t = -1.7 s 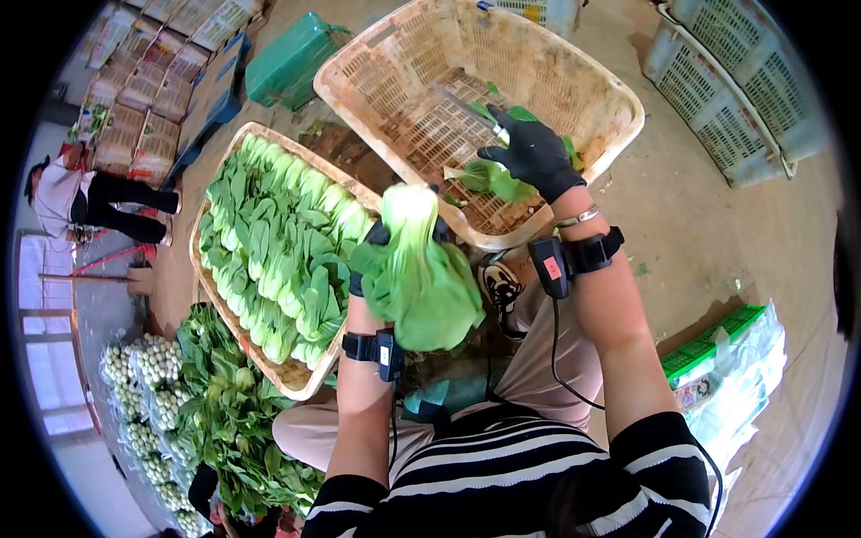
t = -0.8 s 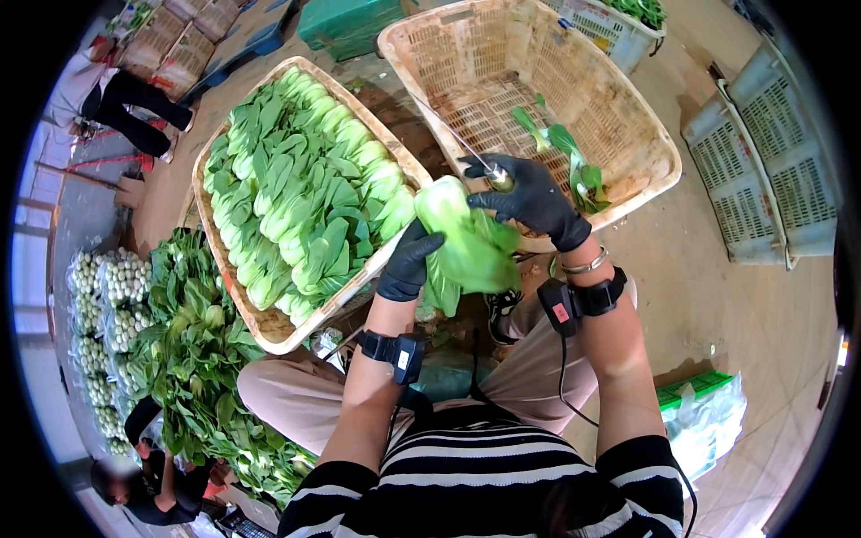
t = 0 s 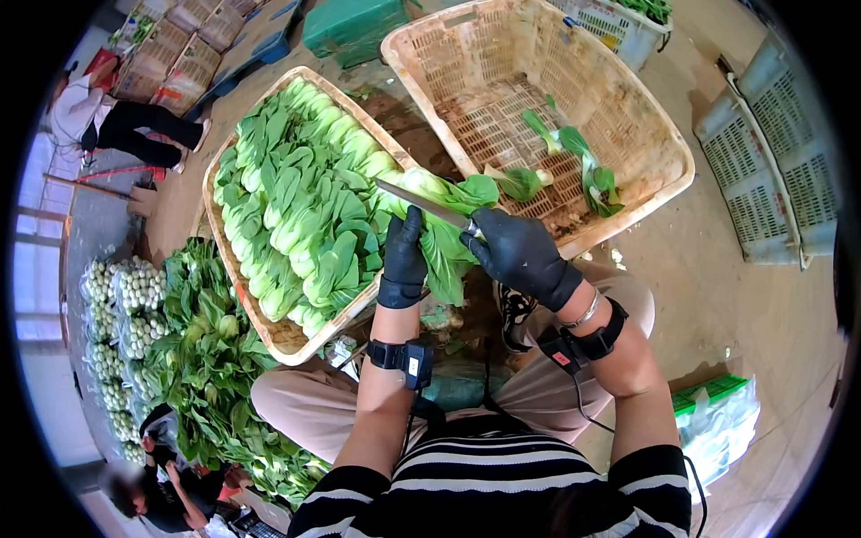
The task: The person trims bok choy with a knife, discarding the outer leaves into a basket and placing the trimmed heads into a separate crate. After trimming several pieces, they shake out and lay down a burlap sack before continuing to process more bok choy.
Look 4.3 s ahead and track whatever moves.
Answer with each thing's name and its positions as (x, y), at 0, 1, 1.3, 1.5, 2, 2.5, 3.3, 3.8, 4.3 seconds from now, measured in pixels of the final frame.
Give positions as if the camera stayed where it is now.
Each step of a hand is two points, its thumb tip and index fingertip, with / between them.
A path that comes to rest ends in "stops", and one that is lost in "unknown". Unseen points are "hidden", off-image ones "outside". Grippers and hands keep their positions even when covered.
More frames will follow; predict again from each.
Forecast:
knife with brass-collared handle: (433, 207) (463, 208) (469, 172) (465, 191) (478, 194) (470, 199) (466, 176) (374, 205) (310, 303)
bok choy head: (437, 222) (452, 250) (479, 258) (476, 268) (475, 275) (492, 284) (461, 254) (419, 320) (366, 401)
left hand: (408, 206)/(421, 185) (430, 214)/(441, 199) (463, 227)/(471, 204) (469, 241)/(476, 213) (470, 243)/(480, 224) (486, 257)/(499, 235) (480, 247)/(448, 199) (361, 304)/(353, 270) (346, 387)/(335, 337)
right hand: (468, 236)/(483, 225) (491, 243)/(502, 246) (479, 233)/(490, 195) (492, 239)/(497, 212) (512, 218)/(514, 203) (501, 237)/(504, 215) (479, 232)/(480, 197) (395, 259)/(393, 247) (337, 331)/(335, 325)

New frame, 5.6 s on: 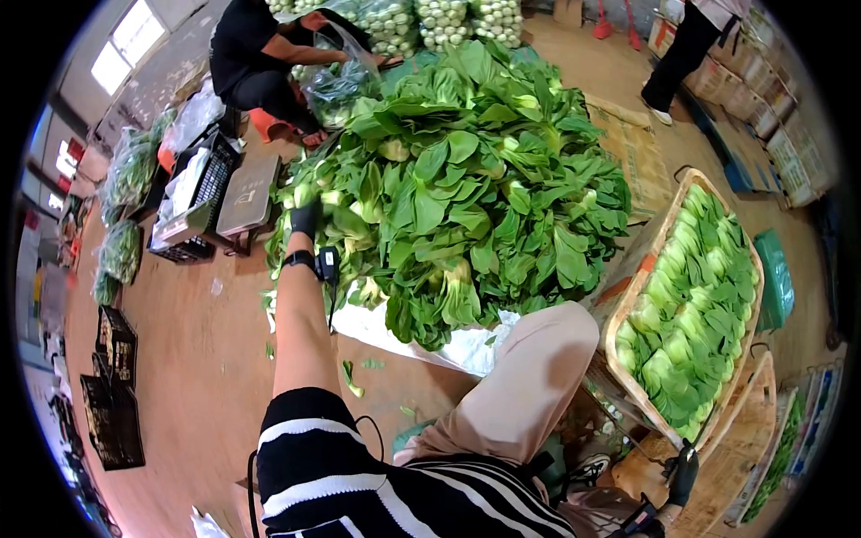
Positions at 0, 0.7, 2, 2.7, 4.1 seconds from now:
knife with brass-collared handle: (643, 451) (747, 443) (724, 429) (750, 427) (722, 506)
bok choy head: hidden (666, 335) (657, 327) (716, 446) (724, 500)
left hand: (325, 201)/(310, 198) (549, 277)/(557, 256) (639, 329)/(660, 302) (725, 444)/(754, 388) (711, 509)/(738, 493)
right hand: (685, 445)/(683, 439) (728, 447)/(727, 449) (711, 448)/(719, 442) (720, 447)/(747, 429) (713, 516)/(714, 518)

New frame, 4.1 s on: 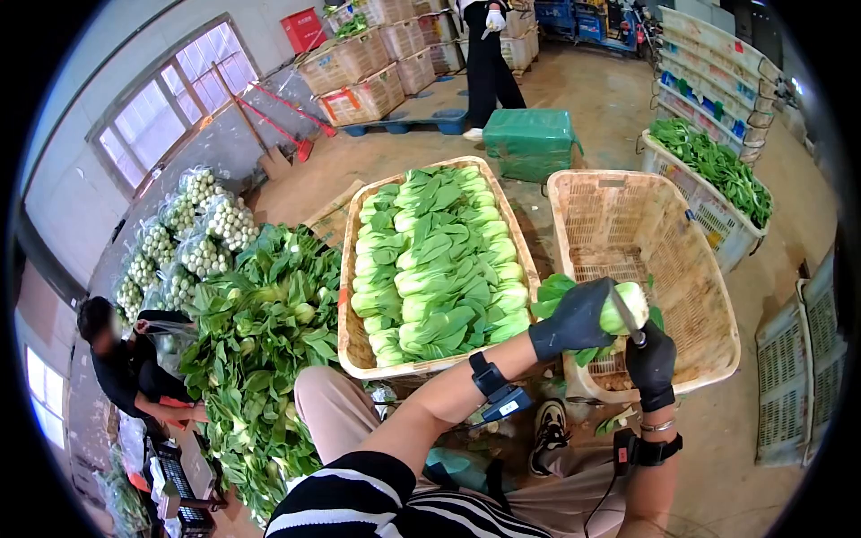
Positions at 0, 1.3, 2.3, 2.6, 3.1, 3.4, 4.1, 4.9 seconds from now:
knife with brass-collared handle: (626, 313) (626, 300) (608, 298) (593, 301) (646, 300) (594, 314) (636, 306) (645, 323)
bok choy head: (601, 315) (578, 356) (566, 360) (576, 361) (560, 376) (558, 386) (580, 358) (628, 362)
left hand: (611, 335)/(618, 284) (589, 342)/(603, 323) (573, 313)/(595, 320) (583, 346)/(591, 319) (572, 367)/(588, 337) (578, 346)/(594, 343) (591, 372)/(592, 326) (592, 311)/(609, 320)
right hand: (632, 331)/(638, 328) (627, 338)/(626, 317) (602, 343)/(601, 315) (590, 347)/(606, 317) (636, 327)/(659, 297) (597, 369)/(593, 346) (629, 331)/(632, 317) (629, 334)/(637, 313)

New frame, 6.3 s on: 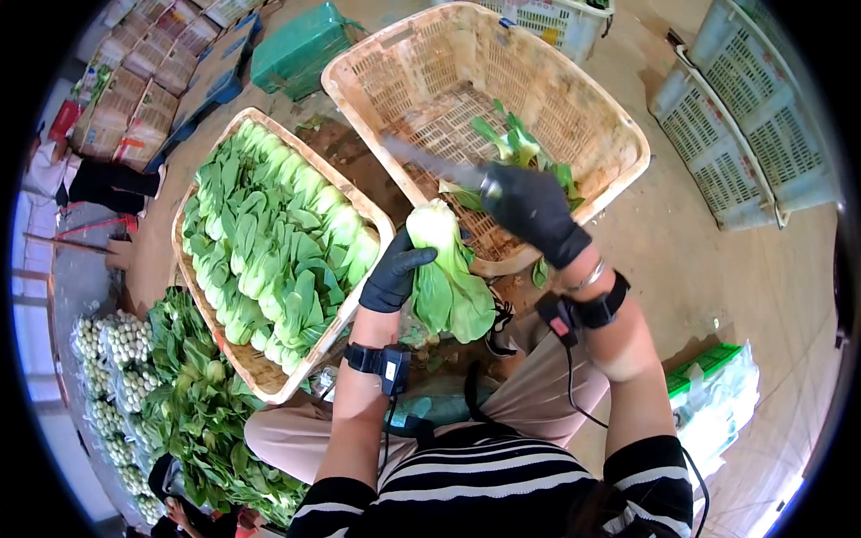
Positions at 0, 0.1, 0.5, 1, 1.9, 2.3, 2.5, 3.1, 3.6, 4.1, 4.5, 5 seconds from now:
knife with brass-collared handle: (441, 167) (411, 222) (409, 231) (429, 209) (439, 199) (499, 146) (446, 170) (446, 146) (298, 192) (289, 246) (286, 271) (283, 291)
bok choy head: (445, 266) (445, 270) (438, 275) (439, 271) (452, 236) (460, 231) (448, 271) (438, 239) (315, 286) (321, 321) (337, 309) (328, 321)
brown sack: hidden hidden hidden hidden hidden hidden hidden (48, 315) (119, 386) outside outside outside
left hand: (434, 249)/(446, 206) (429, 242)/(434, 207) (425, 235)/(433, 213) (447, 238)/(443, 203) (475, 229)/(462, 184) (464, 221)/(462, 176) (460, 209)/(479, 192) (158, 295)/(121, 339) unknown
right hand: (486, 191)/(483, 164) (466, 228)/(466, 210) (462, 234)/(465, 218) (478, 222)/(481, 212) (486, 209)/(493, 203) (525, 180)/(532, 177) (470, 224)/(463, 175) (436, 199)/(429, 180) (301, 241)/(306, 240) (300, 294)/(293, 293) (316, 292)/(312, 293) (304, 309)/(305, 311)

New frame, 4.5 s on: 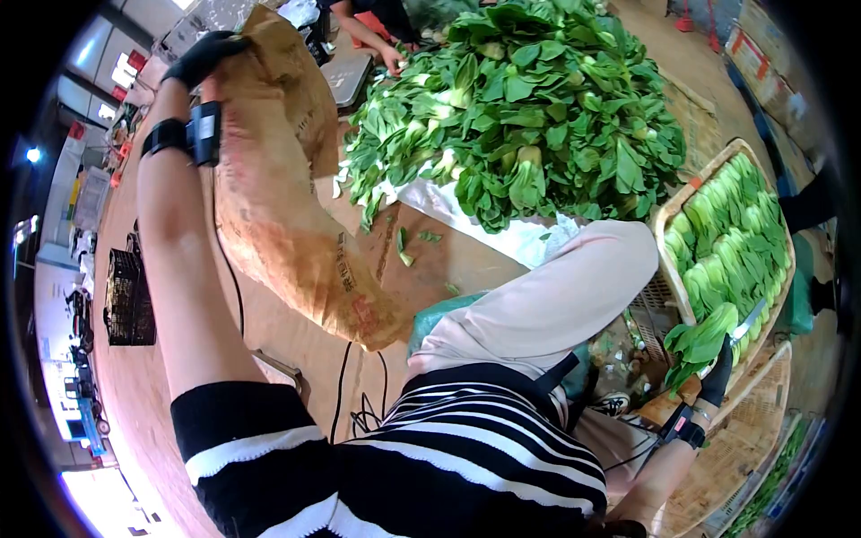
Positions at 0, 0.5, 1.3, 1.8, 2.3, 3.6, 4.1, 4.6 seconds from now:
knife with brass-collared handle: (744, 324) (734, 310) hidden hidden hidden (767, 263) (761, 275) hidden
brown sack: (289, 195) (401, 171) (383, 217) (391, 219) (392, 229) (376, 221) (381, 234) (382, 238)
left hand: (242, 38)/(242, 35) (373, 240)/(385, 233) (438, 259)/(426, 237) (439, 241)/(434, 219) (362, 236)/(354, 238) (388, 194)/(378, 174) (397, 198)/(378, 182) (397, 185)/(392, 176)
right hand: (724, 338)/(718, 325) (717, 319)/(707, 307) (712, 345)/(710, 334) (701, 328)/(697, 318) unknown

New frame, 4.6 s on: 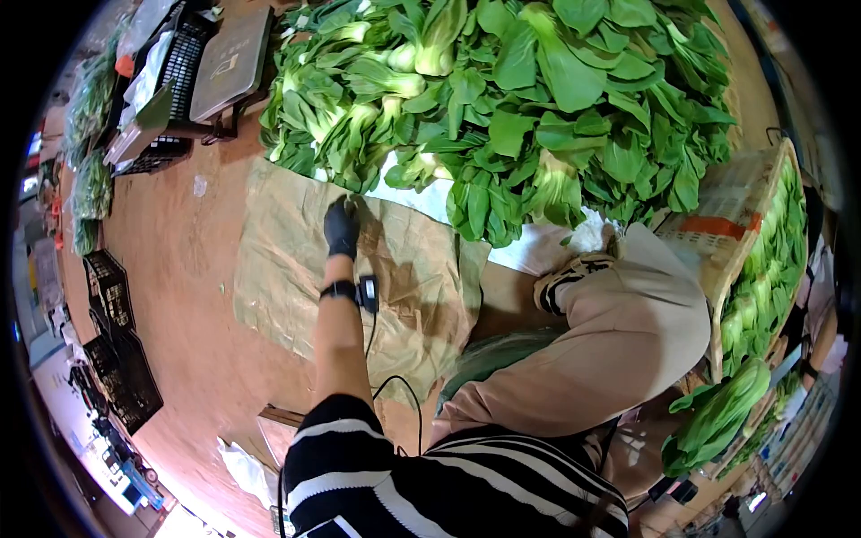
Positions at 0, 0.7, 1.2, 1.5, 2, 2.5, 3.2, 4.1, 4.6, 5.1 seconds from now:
knife with brass-collared handle: hidden hidden (801, 367) (796, 371) (788, 378) (761, 357) (751, 437) (769, 418) (763, 416) (761, 405)
bok choy head: (718, 416) (723, 418) (739, 411) (714, 394) (707, 427) (667, 413) (395, 208) hidden hidden hidden
left hand: (357, 205)/(347, 190) (443, 244)/(432, 219) (481, 308)/(488, 275) (448, 261)/(440, 247) (478, 258)/(470, 257) (527, 291)/(534, 263) (401, 181)/(390, 175) (743, 248)/(757, 238) (719, 334)/(731, 314) (750, 366)/(753, 342)
right hand: (713, 427)/(713, 412) (719, 408)/(718, 390) (713, 431)/(714, 413) (691, 449)/(693, 427) (674, 486)/(676, 466) (700, 410)/(705, 370) (727, 450)/(725, 438) (760, 420)/(756, 418) (746, 430)/(744, 425) (743, 419)/(747, 409)

